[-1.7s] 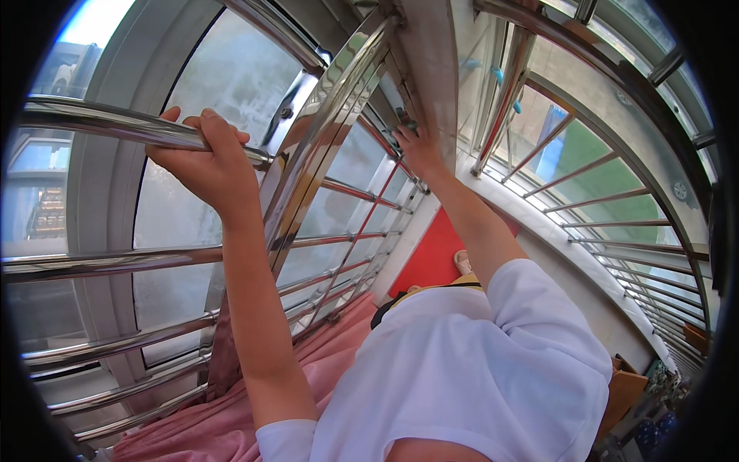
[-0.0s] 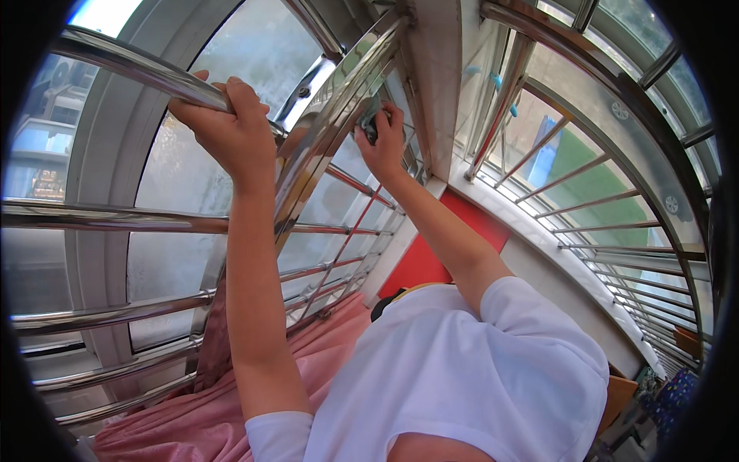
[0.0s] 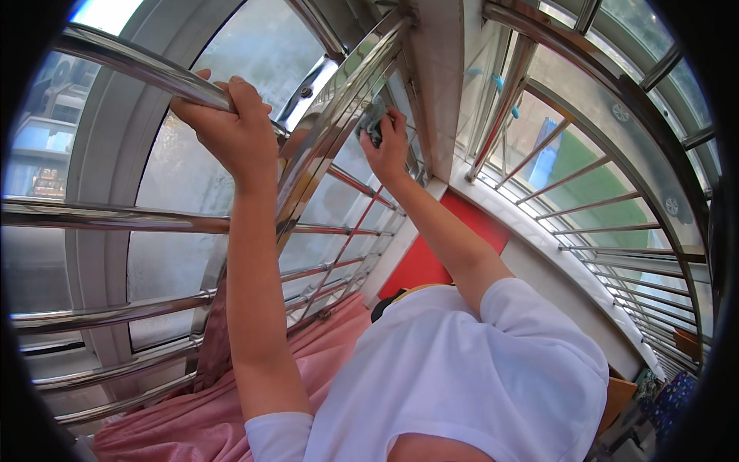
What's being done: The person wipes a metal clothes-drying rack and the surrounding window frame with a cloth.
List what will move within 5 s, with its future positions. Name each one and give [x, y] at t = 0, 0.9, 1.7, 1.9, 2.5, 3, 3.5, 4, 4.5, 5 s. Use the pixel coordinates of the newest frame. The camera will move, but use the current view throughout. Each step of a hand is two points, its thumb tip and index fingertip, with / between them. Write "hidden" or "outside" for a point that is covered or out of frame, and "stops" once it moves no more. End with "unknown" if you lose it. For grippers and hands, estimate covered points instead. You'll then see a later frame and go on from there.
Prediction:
gray-green cleaning cloth: [373, 121] [342, 171] [312, 240] [317, 228] [364, 199] [317, 226] [346, 235] [336, 256] [357, 223] [331, 288]
left hand: [241, 79]/[209, 74] [247, 79]/[210, 77] [186, 300]/[180, 283] [184, 302]/[179, 282] [190, 303]/[182, 285] [194, 296]/[184, 285] [197, 290]/[186, 283] [199, 291]/[183, 283] stops
right hand: [362, 132]/[377, 115] [333, 182]/[341, 160] [310, 249]/[310, 207] [316, 238]/[314, 210] [372, 220]/[353, 203] [310, 236]/[311, 206] [338, 239]/[349, 217] [343, 267]/[332, 250] [357, 221]/[358, 218] [325, 277]/[327, 277]

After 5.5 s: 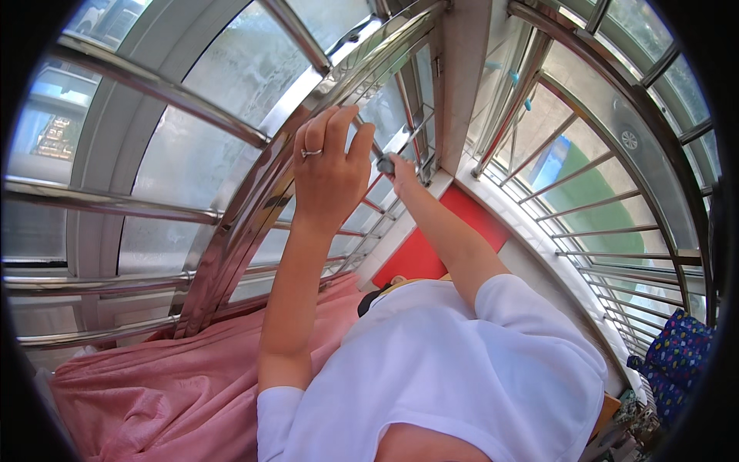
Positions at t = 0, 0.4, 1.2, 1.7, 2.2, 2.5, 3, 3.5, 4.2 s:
gray-green cleaning cloth: [387, 165] [389, 170] [439, 85] [455, 104] [483, 52] [488, 98] [492, 61] [501, 47] [505, 48]
left hand: [356, 142]/[366, 129] [386, 58]/[385, 17] [384, 55]/[385, 14] [384, 53]/[383, 12] [381, 55]/[376, 16] [387, 54]/[380, 17] outside outside outside
right hand: [389, 155]/[389, 156] [388, 158]/[389, 159] [437, 96]/[438, 74] [467, 125]/[457, 116] [482, 71]/[491, 46] [482, 97]/[484, 96] [493, 58]/[491, 60] [503, 41]/[510, 38] [502, 53]/[507, 49]

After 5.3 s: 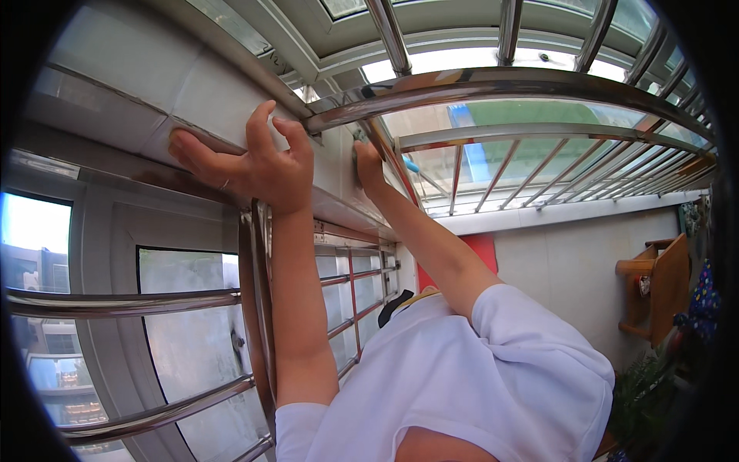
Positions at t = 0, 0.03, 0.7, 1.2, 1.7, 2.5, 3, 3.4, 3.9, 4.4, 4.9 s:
gray-green cleaning cloth: [359, 144] [357, 143] [382, 185] [381, 193] [379, 189] [378, 179] [376, 157] [381, 169] [380, 164] [383, 188] [448, 119]
right hand: [356, 143]/[355, 141] [352, 141]/[351, 139] [376, 175]/[375, 175] [378, 188]/[376, 188] [377, 184]/[377, 182] [377, 181]/[379, 180] [372, 166]/[372, 163] [380, 165]/[377, 167] [379, 164]/[376, 165] [377, 183]/[375, 185] [455, 139]/[449, 120]

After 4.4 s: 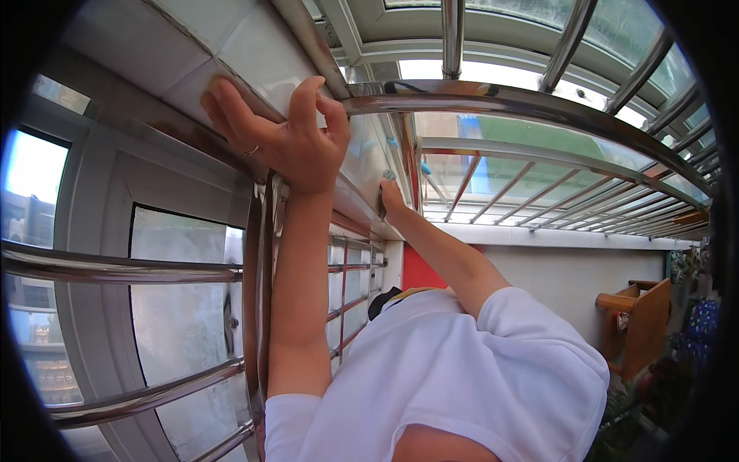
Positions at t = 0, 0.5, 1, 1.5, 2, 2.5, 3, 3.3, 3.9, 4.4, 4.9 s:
gray-green cleaning cloth: [387, 184] [473, 129] [496, 138] [516, 137] [568, 148] [573, 161] [494, 156] [490, 157] [520, 163] [494, 151] [554, 163]
left hand: [312, 96]/[314, 79] [313, 92]/[316, 78] [475, 165]/[487, 149] [483, 161]/[485, 132] [478, 151]/[475, 143] [478, 158]/[476, 142] [478, 156]/[478, 141] [472, 156]/[476, 137] [452, 182]/[453, 143] [434, 171]/[449, 140] [463, 177]/[465, 139]
right hand: [382, 178]/[379, 179] [475, 149]/[474, 129] [502, 148]/[502, 141] [517, 142]/[526, 144] [568, 143]/[573, 147] [586, 159]/[587, 148] [513, 150]/[510, 137] [509, 149]/[508, 140] [533, 159]/[528, 145] [506, 158]/[501, 143] [566, 162]/[562, 150]

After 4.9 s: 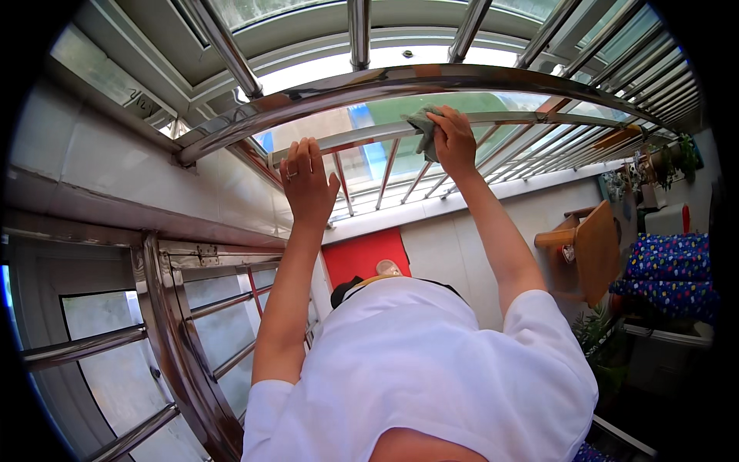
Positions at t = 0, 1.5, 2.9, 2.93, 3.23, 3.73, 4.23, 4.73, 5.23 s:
gray-green cleaning cloth: [425, 132] [494, 119] [362, 73] [341, 76] [281, 29] hidden hidden hidden [526, 82]
left hand: [330, 176]/[318, 140] [352, 163]/[335, 137] [250, 89]/[224, 73] [236, 79]/[205, 65] [231, 52]/[241, 48] [278, 55]/[249, 61] [270, 67]/[241, 67] [257, 70]/[233, 64] [459, 69]/[462, 54]
right hand: [439, 126]/[431, 116] [497, 123]/[494, 117] [354, 94]/[344, 78] [334, 100]/[316, 89] [292, 66]/[266, 65] unknown

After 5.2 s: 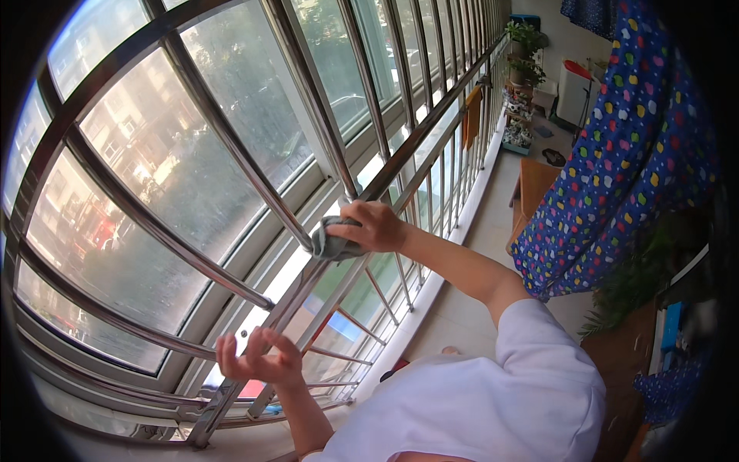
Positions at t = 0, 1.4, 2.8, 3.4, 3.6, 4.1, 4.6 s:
gray-green cleaning cloth: [334, 239] [421, 137] [460, 92] [460, 89] [454, 97] [464, 84] [468, 80]
left hand: [263, 330]/[252, 326] [395, 166]/[354, 142] [427, 157]/[429, 154] [448, 69]/[437, 52] [435, 55]/[418, 52] [431, 58]/[415, 54] [433, 55]/[412, 54]
right hand: [347, 226]/[333, 223] [430, 138]/[420, 122] [460, 98]/[464, 86] [462, 95]/[462, 81] [457, 102]/[456, 87] [466, 89]/[465, 75] [466, 85]/[465, 72]

